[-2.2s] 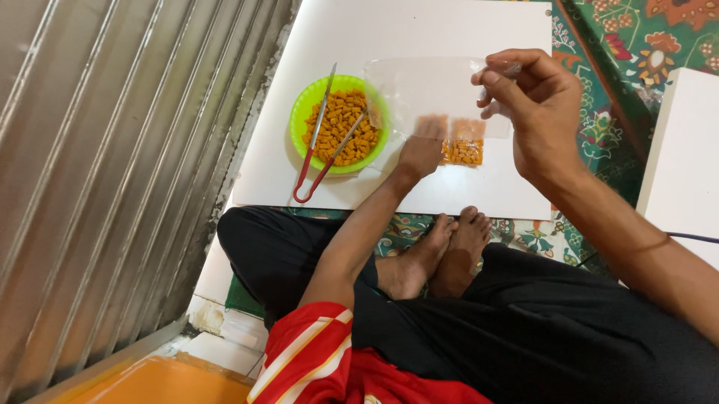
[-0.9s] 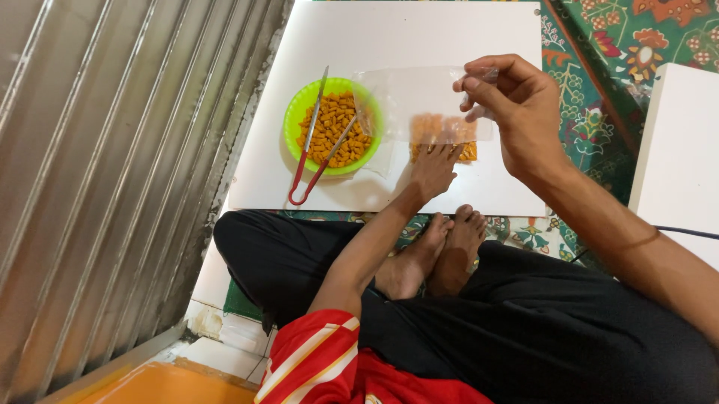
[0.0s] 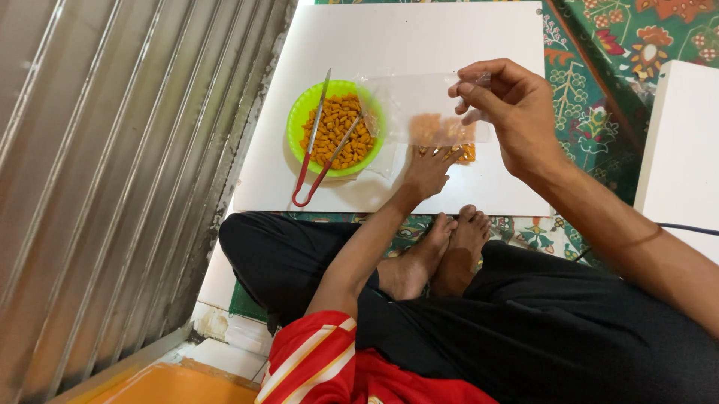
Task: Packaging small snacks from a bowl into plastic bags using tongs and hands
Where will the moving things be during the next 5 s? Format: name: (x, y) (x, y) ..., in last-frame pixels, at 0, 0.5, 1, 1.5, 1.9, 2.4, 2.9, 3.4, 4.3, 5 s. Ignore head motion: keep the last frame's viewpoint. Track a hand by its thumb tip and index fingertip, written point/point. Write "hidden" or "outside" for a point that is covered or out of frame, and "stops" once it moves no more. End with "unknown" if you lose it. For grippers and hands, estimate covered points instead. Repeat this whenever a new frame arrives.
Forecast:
clear plastic bag: (424, 109) (418, 114) (394, 135) (376, 147) (373, 146) (393, 154) (411, 139) (403, 155) (405, 143) (407, 145)
left hand: (446, 178)/(463, 147) (449, 174)/(461, 146) (338, 168)/(375, 144) (336, 161)/(343, 159) (324, 164)/(332, 161) (340, 166)/(346, 167) (359, 168)/(331, 151) (438, 185)/(413, 168) (404, 177)/(404, 170) (412, 173)/(408, 168)
right hand: (459, 89)/(460, 78) (451, 94)/(451, 84) (431, 124)/(429, 106) (423, 145)/(420, 130) (418, 134)/(415, 117) (429, 140)/(424, 126) (450, 128)/(446, 115) (416, 163)/(419, 154) (422, 161)/(423, 157) (423, 168)/(421, 161)

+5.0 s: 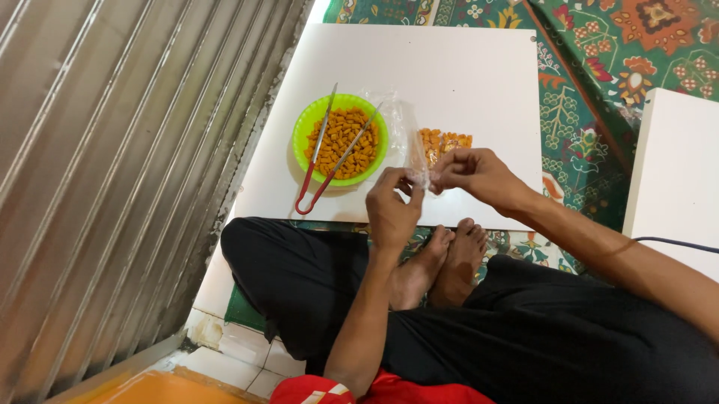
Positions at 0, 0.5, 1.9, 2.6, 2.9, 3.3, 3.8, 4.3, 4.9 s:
clear plastic bag: (416, 157) (421, 165) (425, 173) (431, 183) (429, 179) (433, 175) (434, 176) (426, 183) (431, 190)
left hand: (419, 184)/(416, 179) (418, 177)/(420, 178) (412, 179)/(414, 176) (427, 184)/(423, 180) (433, 190)/(415, 174) (417, 184)/(420, 176) (411, 183)/(415, 176) (425, 190)/(413, 181) (421, 187)/(424, 184)
right hand: (430, 179)/(429, 173) (435, 170)/(433, 164) (431, 188)/(426, 173) (436, 180)/(427, 157) (437, 181)/(427, 163) (439, 191)/(436, 165) (445, 182)/(445, 165) (440, 185)/(438, 180) (445, 190)/(435, 186)

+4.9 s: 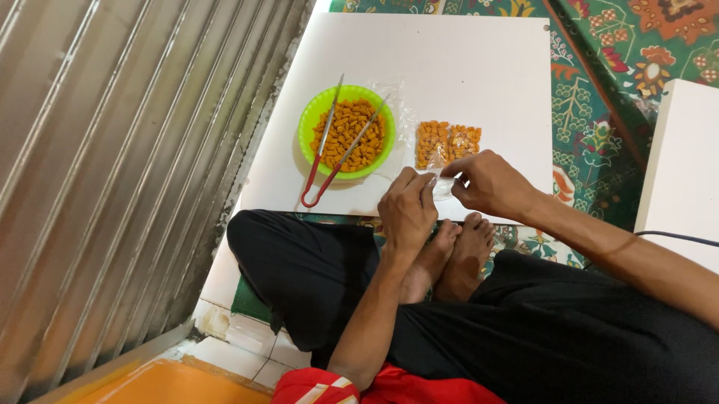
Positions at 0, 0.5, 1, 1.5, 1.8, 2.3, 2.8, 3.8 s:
left hand: (431, 181)/(434, 177) (439, 184)/(433, 164) (436, 188)/(425, 172) (432, 185)/(421, 173) (420, 177)/(416, 172) (428, 180)/(427, 177) (435, 192)/(430, 177) (438, 191)/(431, 183)
right hand: (455, 184)/(444, 179) (448, 182)/(448, 176) (453, 182)/(448, 170) (440, 177)/(446, 171) (437, 187)/(438, 158) (429, 218)/(416, 164) (431, 215)/(417, 157) (434, 206)/(418, 171)

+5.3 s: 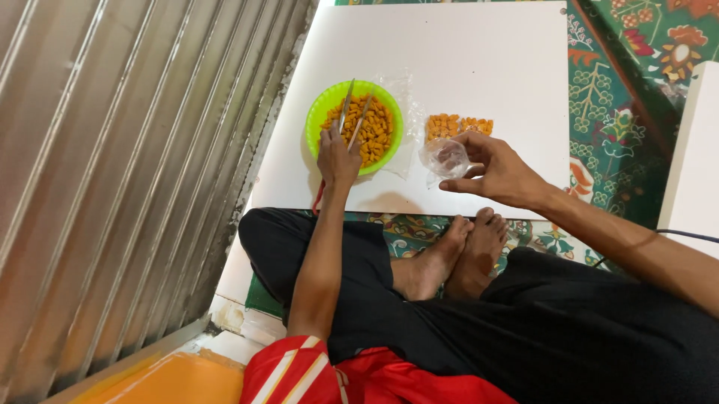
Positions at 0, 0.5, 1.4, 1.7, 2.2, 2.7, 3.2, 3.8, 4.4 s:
clear plastic bag: (446, 162) (446, 167) (444, 180) (442, 180) (443, 186) (446, 182) stops
red-handled metal tongs: (339, 146) (372, 219) stops
left hand: (359, 141)/(335, 121) (375, 209)/(365, 200) (361, 203)/(375, 200) (362, 201)/(374, 198) stops
right hand: (443, 190)/(442, 154) (441, 196)/(438, 152) (441, 213)/(433, 177) (438, 207)/(428, 174) (440, 214)/(429, 182) (440, 207)/(434, 180) stops

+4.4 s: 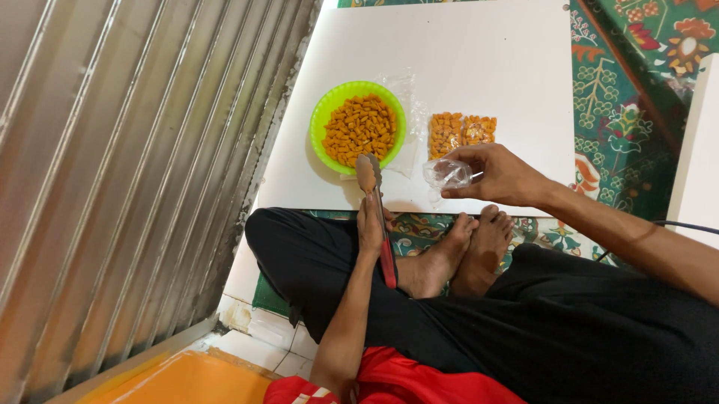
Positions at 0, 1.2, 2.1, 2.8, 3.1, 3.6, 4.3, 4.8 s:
clear plastic bag: (448, 175) (456, 168) (456, 165) (457, 161) (456, 165) (460, 171) (465, 163) (470, 163)
red-handled metal tongs: (379, 219) (372, 206) (363, 184) (344, 187) (322, 182) (329, 141) (324, 151) (305, 156)
left hand: (370, 196)/(382, 196) (366, 185)/(375, 184) (371, 154)/(364, 155) (348, 152)/(359, 166) (365, 168)/(339, 151) (360, 137)/(355, 138) (355, 149)/(352, 147) (344, 156)/(335, 149)
right hand: (441, 196)/(437, 172) (447, 191)/(443, 163) (450, 182)/(447, 158) (449, 186)/(442, 152) (447, 195)/(441, 156) (450, 203)/(442, 161) (447, 191)/(448, 162) (450, 190)/(446, 160)

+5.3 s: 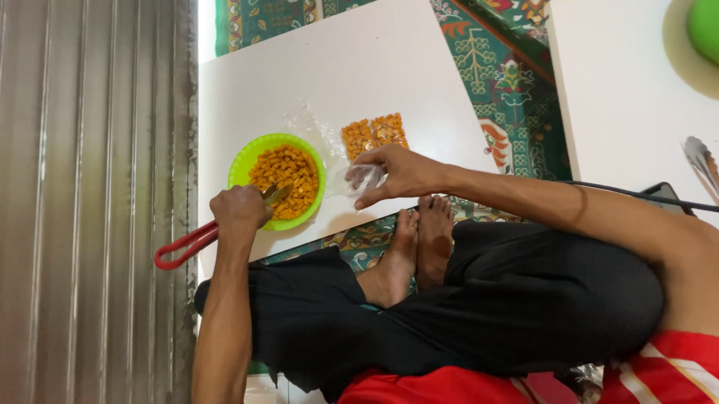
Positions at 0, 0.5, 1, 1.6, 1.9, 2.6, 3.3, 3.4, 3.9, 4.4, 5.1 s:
red-handled metal tongs: (225, 226) (157, 228) (193, 233) (225, 227) (195, 235) (240, 215) (242, 213) (238, 215) (200, 218) (220, 216) (241, 223)
small portion of orange snacks: hidden (294, 160) (340, 183) (353, 188) (358, 184) (358, 174) (357, 179) (357, 181) (361, 182) (364, 173) (371, 174)
left hand: (260, 208)/(253, 205) (245, 197)/(254, 171) (299, 215)/(292, 194) (311, 223)/(310, 198) (288, 210)/(292, 178) (274, 203)/(271, 198) (275, 204)/(272, 197) (273, 206)/(268, 199) (244, 204)/(234, 196) (259, 204)/(240, 192) (271, 211)/(261, 205)
right hand: (357, 208)/(349, 183) (352, 202)/(350, 174) (352, 213)/(349, 191) (355, 222)/(343, 195) (350, 214)/(331, 186) (352, 196)/(337, 174) (346, 202)/(333, 180) (347, 204)/(335, 182) (355, 210)/(339, 179) (358, 199)/(340, 175) (355, 200)/(351, 183)

